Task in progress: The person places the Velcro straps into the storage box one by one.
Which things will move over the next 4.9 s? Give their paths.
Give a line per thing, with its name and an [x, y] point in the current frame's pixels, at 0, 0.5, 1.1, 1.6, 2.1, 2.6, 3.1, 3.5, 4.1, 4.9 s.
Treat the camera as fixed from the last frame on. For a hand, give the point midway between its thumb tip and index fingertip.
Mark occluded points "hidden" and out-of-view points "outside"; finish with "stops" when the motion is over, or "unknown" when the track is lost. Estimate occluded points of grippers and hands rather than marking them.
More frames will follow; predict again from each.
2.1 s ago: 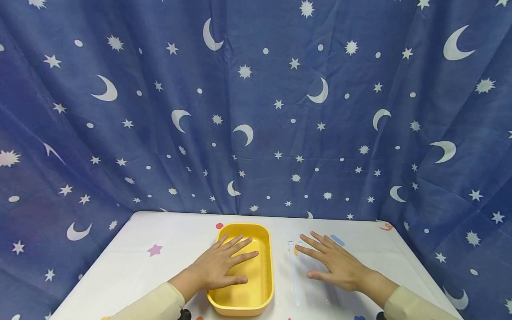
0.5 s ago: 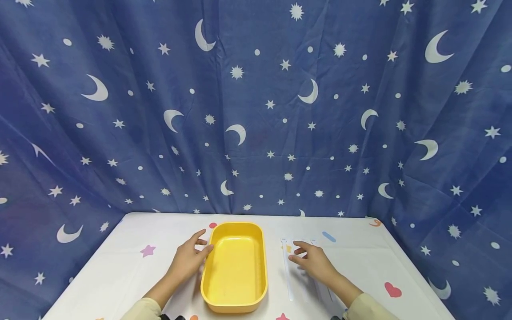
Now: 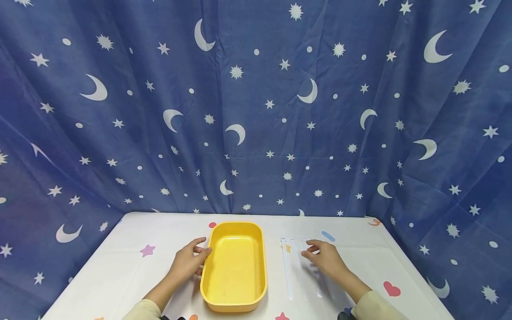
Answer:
right hand: [304, 248] [325, 246] [330, 256] [322, 258] [322, 260] [323, 260] [323, 260] [322, 259] [321, 258] [319, 250]

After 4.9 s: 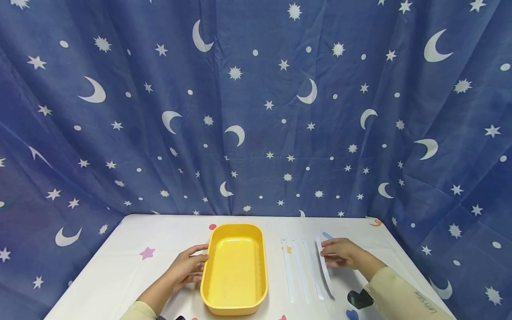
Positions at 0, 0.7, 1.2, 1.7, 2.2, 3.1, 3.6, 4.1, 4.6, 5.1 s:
white Velcro strap: [322, 268] [312, 268] [302, 268] [284, 267] [267, 266] [247, 265] [236, 266] [225, 272] [217, 275] [217, 274]
right hand: [320, 251] [307, 253] [296, 252] [278, 252] [263, 251] [246, 250] [235, 253] [224, 260] [217, 264] [218, 265]

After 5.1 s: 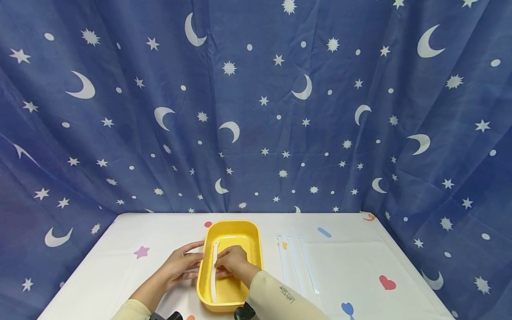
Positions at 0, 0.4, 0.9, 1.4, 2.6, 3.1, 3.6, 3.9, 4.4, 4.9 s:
right hand: [215, 263] [215, 263] [216, 264] [229, 251] [309, 246] [308, 254] stops

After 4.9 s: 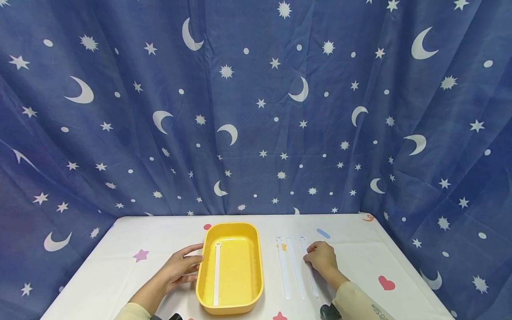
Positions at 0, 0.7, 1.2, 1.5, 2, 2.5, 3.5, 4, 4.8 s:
white Velcro strap: [309, 267] [309, 267] [307, 267] [306, 268] [305, 268] [305, 268] [293, 266] [285, 266] [272, 265]
right hand: [306, 256] [307, 256] [306, 255] [305, 255] [303, 255] [301, 251] [288, 251] [281, 252] [268, 252]

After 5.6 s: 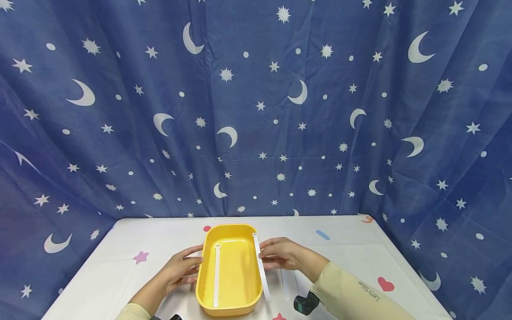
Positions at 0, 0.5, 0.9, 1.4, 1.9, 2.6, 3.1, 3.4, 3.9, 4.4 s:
white Velcro strap: [261, 266] [254, 267] [249, 265] [247, 265] [239, 267] [232, 269] [228, 270] [226, 274] stops
right hand: [257, 252] [250, 252] [246, 251] [244, 252] [237, 254] [231, 257] [228, 259] [226, 263] [225, 266] [225, 268]

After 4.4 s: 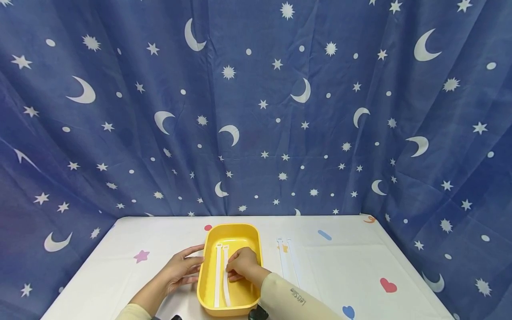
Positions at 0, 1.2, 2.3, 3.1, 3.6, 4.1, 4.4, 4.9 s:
right hand: [226, 268] [268, 235] [295, 255] stops

